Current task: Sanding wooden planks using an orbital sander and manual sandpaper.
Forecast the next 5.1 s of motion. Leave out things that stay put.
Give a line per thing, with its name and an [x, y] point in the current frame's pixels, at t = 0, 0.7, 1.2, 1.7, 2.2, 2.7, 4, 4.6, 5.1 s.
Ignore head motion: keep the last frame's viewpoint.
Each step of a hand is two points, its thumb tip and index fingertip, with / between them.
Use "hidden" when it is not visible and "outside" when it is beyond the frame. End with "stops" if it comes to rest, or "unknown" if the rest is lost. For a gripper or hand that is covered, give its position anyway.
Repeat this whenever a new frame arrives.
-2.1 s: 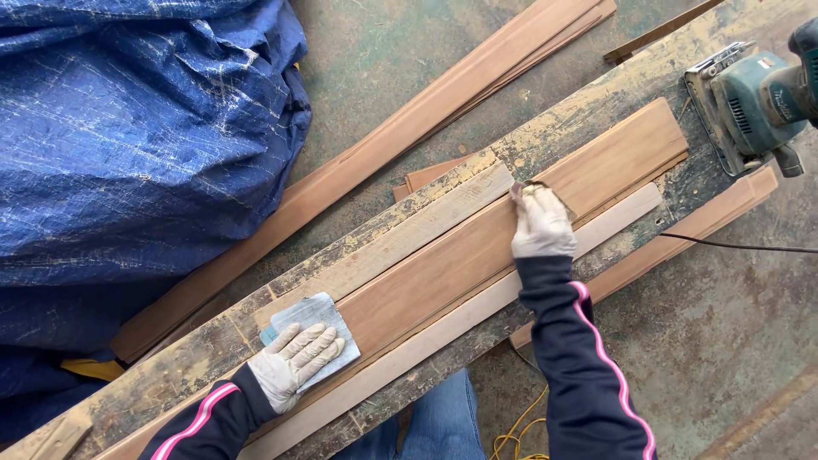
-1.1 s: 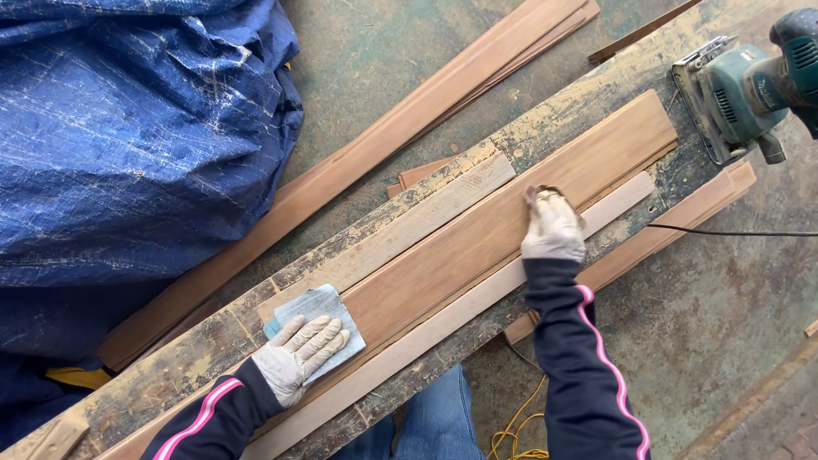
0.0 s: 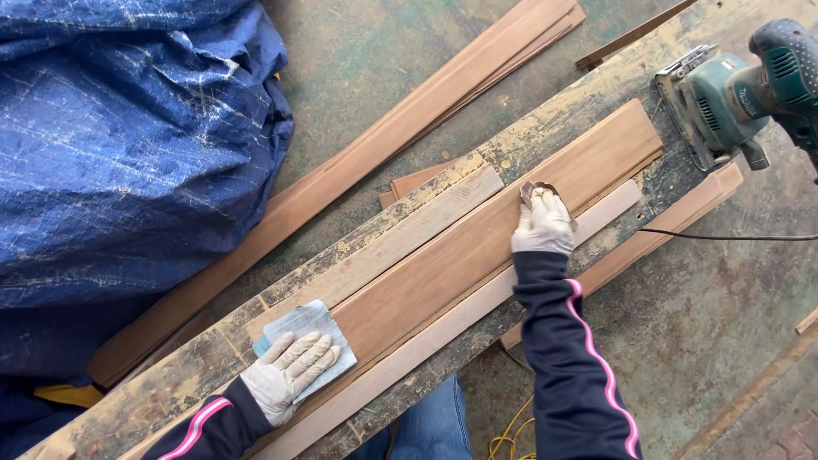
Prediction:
folded brown sandpaper: [541, 198] [375, 324] [366, 308] [391, 297] [401, 286] [361, 323] [501, 229] [575, 173] [604, 155]
folded light blue sanding sheet: [305, 345] [302, 343] [302, 345] [302, 346] [299, 346] [302, 347] [301, 345] [375, 289] [415, 269]
left hand: [293, 395]/[334, 352] [291, 398]/[332, 350] [289, 398]/[330, 351] [289, 401]/[330, 353] [288, 401]/[329, 352] [287, 404]/[329, 353] [291, 398]/[330, 350] [379, 330]/[408, 291] [421, 302]/[444, 267]
right hand: [513, 206]/[521, 189] [386, 308]/[386, 305] [372, 315]/[370, 292] [396, 302]/[395, 279] [406, 291]/[407, 266] [372, 322]/[366, 304] [474, 245]/[476, 227] [557, 179]/[565, 167] [573, 167]/[588, 153]

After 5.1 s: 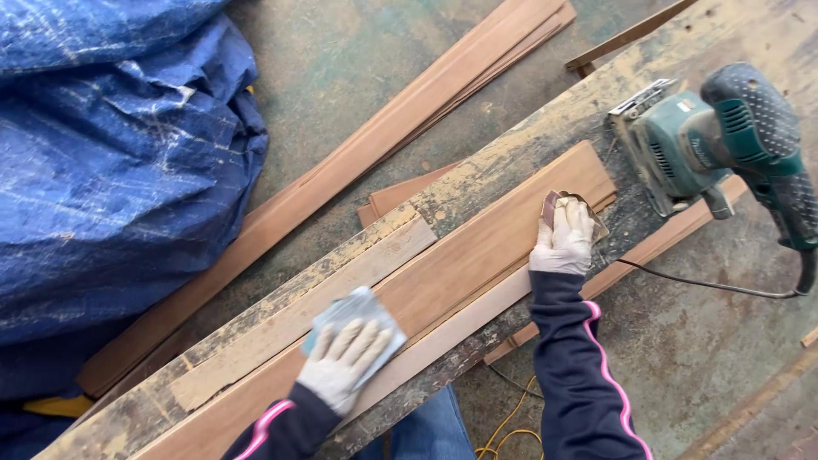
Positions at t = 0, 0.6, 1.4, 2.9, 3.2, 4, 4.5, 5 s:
folded brown sandpaper: [566, 210] [512, 220] [317, 375] [431, 255] [503, 203] [419, 259] [398, 296] [398, 299]
folded light blue sanding sheet: [355, 331] [254, 401] [235, 406] [304, 352] stops
left hand: [361, 366]/[384, 332] [258, 447]/[287, 403] [236, 458]/[268, 410] [324, 394]/[336, 354] [309, 403]/[333, 358] [315, 394]/[338, 349] [313, 397]/[332, 355] [317, 396]/[333, 353]
right hand: [532, 220]/[549, 205] [474, 243]/[478, 231] [316, 390]/[312, 363] [437, 265]/[432, 246] [482, 226]/[484, 203] [428, 269]/[415, 251] [410, 295]/[395, 278] [407, 302]/[399, 281]

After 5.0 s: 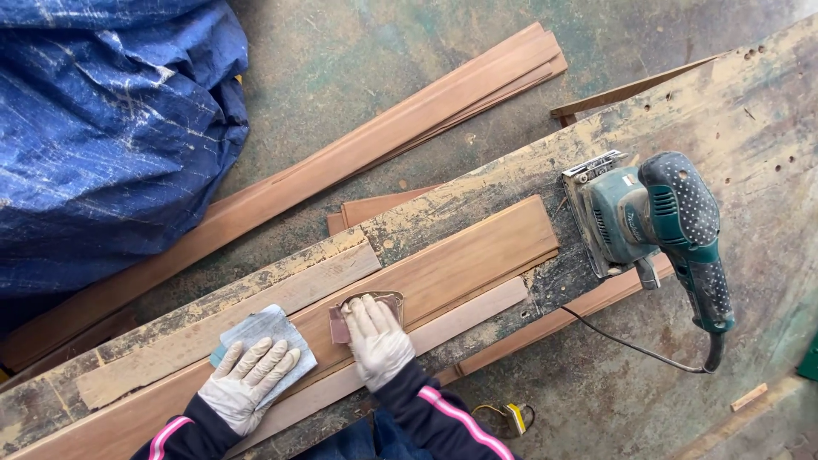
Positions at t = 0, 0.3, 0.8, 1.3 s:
folded brown sandpaper: [364, 314] [538, 208] [555, 221] [535, 229]
right hand: [372, 318]/[368, 296] [508, 226]/[514, 210] [528, 233]/[533, 224] [511, 239]/[525, 225]

